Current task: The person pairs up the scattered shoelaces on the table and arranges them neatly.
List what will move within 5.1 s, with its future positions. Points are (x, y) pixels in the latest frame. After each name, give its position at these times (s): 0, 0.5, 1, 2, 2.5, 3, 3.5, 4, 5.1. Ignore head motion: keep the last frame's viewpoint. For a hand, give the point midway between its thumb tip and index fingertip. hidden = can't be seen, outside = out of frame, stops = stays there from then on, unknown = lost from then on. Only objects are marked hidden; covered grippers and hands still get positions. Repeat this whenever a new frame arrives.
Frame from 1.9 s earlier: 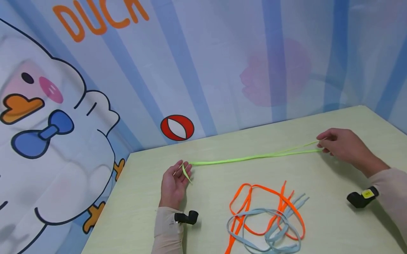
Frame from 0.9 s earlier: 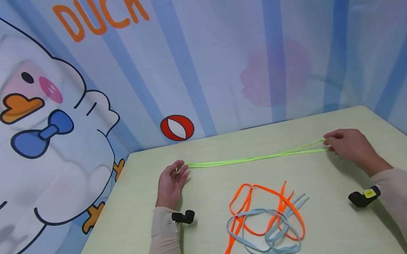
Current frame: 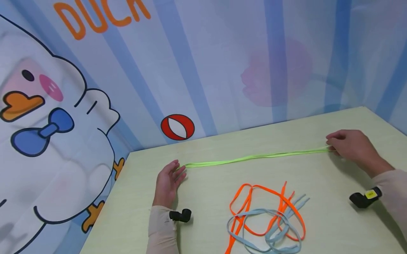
left hand: (178, 159) (180, 159) (184, 159) (185, 160) (189, 161) (201, 162) (214, 166) (225, 173) (238, 181)
right hand: (316, 138) (317, 136) (316, 134) (321, 134) (310, 138) (298, 142) (287, 149) (277, 157) (261, 179)

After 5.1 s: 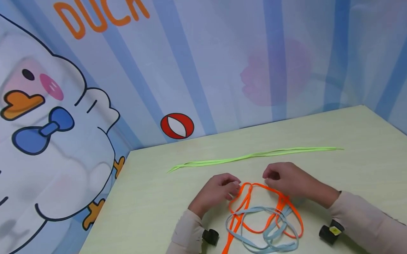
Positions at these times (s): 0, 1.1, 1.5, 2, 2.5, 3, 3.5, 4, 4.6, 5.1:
orange shoelace: (257, 185) (259, 189) (258, 189) (256, 187) (255, 185) (256, 184) (254, 183) (251, 181) (249, 178) (247, 175)
left hand: (236, 179) (246, 185) (247, 185) (250, 188) (250, 193) (250, 195) (246, 190) (238, 181) (228, 178) (220, 177)
right hand: (260, 177) (264, 190) (261, 189) (256, 186) (256, 183) (257, 180) (256, 177) (258, 173) (261, 171) (265, 167)

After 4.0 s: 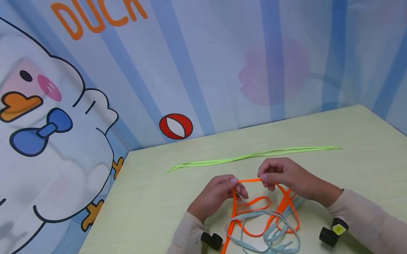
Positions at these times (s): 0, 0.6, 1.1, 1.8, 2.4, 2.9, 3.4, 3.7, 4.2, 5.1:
orange shoelace: (250, 181) (247, 178) (246, 175) (244, 169) (243, 163) (241, 161) (238, 159) (239, 159) (243, 159) (244, 159)
left hand: (236, 181) (227, 179) (219, 177) (209, 173) (199, 168) (190, 166) (183, 166) (182, 167) (186, 165) (185, 165)
right hand: (256, 173) (259, 171) (263, 167) (270, 160) (278, 153) (279, 147) (279, 146) (283, 147) (287, 148) (288, 147)

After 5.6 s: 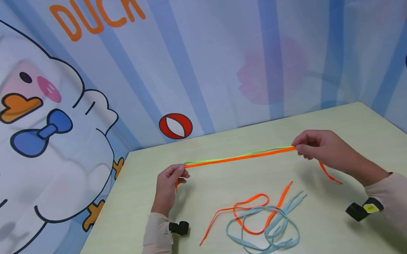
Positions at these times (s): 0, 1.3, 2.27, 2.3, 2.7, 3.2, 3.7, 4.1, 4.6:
orange shoelace: (245, 157) (244, 162) (244, 165) (244, 165) (245, 173) (246, 175) stops
left hand: (186, 163) (183, 167) (181, 169) (181, 169) stops
right hand: (287, 146) (291, 148) (292, 151) (292, 151) (293, 154) (295, 156) (298, 157) (302, 156) (305, 155)

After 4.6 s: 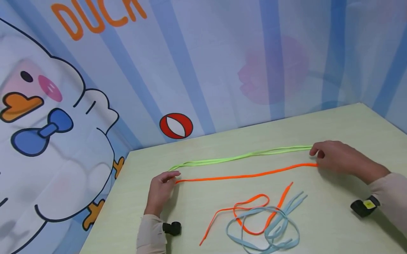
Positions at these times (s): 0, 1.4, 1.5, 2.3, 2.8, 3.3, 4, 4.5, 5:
orange shoelace: (261, 195) (261, 195) (261, 195) (261, 195) (261, 195) (261, 196) (258, 191) (254, 184) (247, 178)
left hand: (179, 172) (202, 174) (204, 175) (229, 189) (240, 197) (242, 201) (241, 190) (241, 181) (240, 174)
right hand: (306, 155) (296, 156) (295, 157) (284, 161) (282, 164) (279, 167) (275, 169) (265, 170) (247, 179)

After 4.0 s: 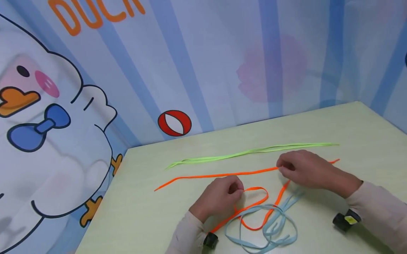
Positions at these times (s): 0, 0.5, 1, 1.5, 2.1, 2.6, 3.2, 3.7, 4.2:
orange shoelace: (256, 188) (252, 181) (245, 175) (245, 174) (244, 169) (243, 167) (241, 165) (241, 164) (240, 161)
left hand: (239, 187) (239, 178) (238, 172) (236, 171) (231, 169) (227, 168) (220, 167) (218, 167) (215, 166)
right hand: (273, 167) (263, 168) (245, 176) (248, 173) (250, 168) (251, 165) (256, 162) (257, 162) (259, 157)

